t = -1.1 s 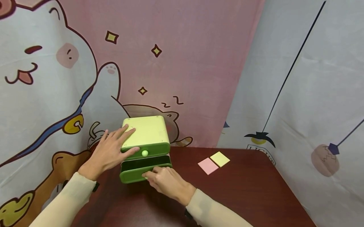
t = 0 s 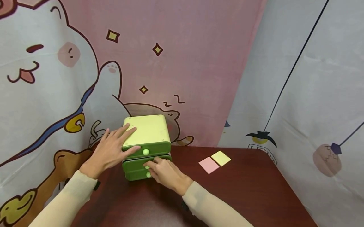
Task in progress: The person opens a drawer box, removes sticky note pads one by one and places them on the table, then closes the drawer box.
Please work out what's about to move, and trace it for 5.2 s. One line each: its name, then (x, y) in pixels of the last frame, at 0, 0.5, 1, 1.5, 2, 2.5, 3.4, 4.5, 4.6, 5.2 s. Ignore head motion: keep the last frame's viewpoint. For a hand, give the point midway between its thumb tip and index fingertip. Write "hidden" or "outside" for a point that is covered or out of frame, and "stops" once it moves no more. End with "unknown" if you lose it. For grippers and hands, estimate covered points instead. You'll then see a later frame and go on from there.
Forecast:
right hand: (150, 168) (150, 167) (150, 166) (150, 166) (149, 168) (149, 174) (153, 178) (153, 181) (153, 182) (155, 187)

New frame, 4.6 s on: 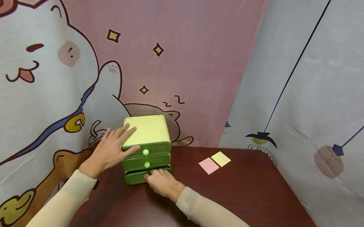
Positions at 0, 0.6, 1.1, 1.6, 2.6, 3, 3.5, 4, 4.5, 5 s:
green plastic drawer with round knob: (146, 177) (146, 181) (147, 187) (147, 192) (147, 199) (147, 201) (146, 204) stops
right hand: (153, 182) (155, 188) (155, 193) (157, 199) (159, 207) (159, 209) (160, 210) (160, 212) (157, 213) (154, 208)

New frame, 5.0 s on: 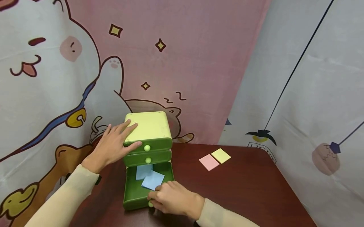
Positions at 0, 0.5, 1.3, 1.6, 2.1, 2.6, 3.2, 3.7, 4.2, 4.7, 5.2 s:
blue sticky note pad: (153, 180) (153, 180) (153, 180) (153, 180) (154, 180) (153, 181) (157, 182) (161, 184) (167, 183) (167, 178) (170, 173)
right hand: (155, 203) (155, 186) (150, 179) (150, 180) (149, 183) (150, 185) (152, 185) (163, 189) (162, 187) (163, 182) (167, 177)

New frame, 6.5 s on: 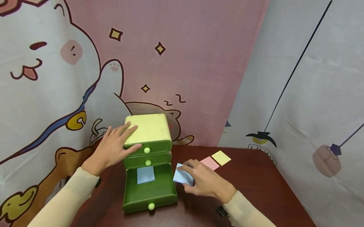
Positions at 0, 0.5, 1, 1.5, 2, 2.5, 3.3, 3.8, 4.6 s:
blue sticky note pad: (184, 175) (193, 175) (207, 174) (216, 172) (225, 170) (232, 168) (234, 168) stops
right hand: (185, 177) (195, 177) (209, 177) (219, 174) (228, 171) (234, 171) (237, 172) (236, 172) (229, 168)

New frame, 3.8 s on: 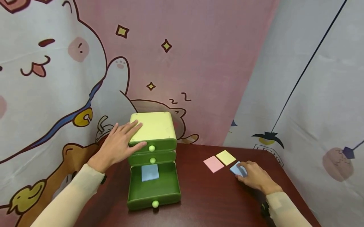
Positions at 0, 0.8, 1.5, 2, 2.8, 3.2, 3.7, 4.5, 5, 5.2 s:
right hand: (241, 172) (234, 169) (220, 170) (209, 168) (186, 168) (175, 171) (161, 178) (159, 184) stops

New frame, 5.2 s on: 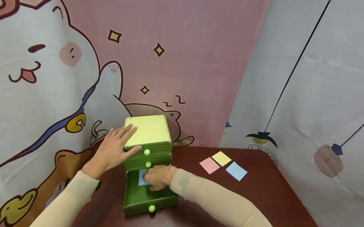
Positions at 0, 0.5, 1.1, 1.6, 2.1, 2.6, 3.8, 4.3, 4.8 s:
blue sticky note pad: (147, 177) (148, 181) (148, 184) (151, 187) (151, 187) (150, 186) (157, 182) (162, 180) (168, 177)
right hand: (152, 188) (156, 192) (149, 190) (151, 191) (149, 195) (149, 193) (156, 190) (160, 188) (166, 184)

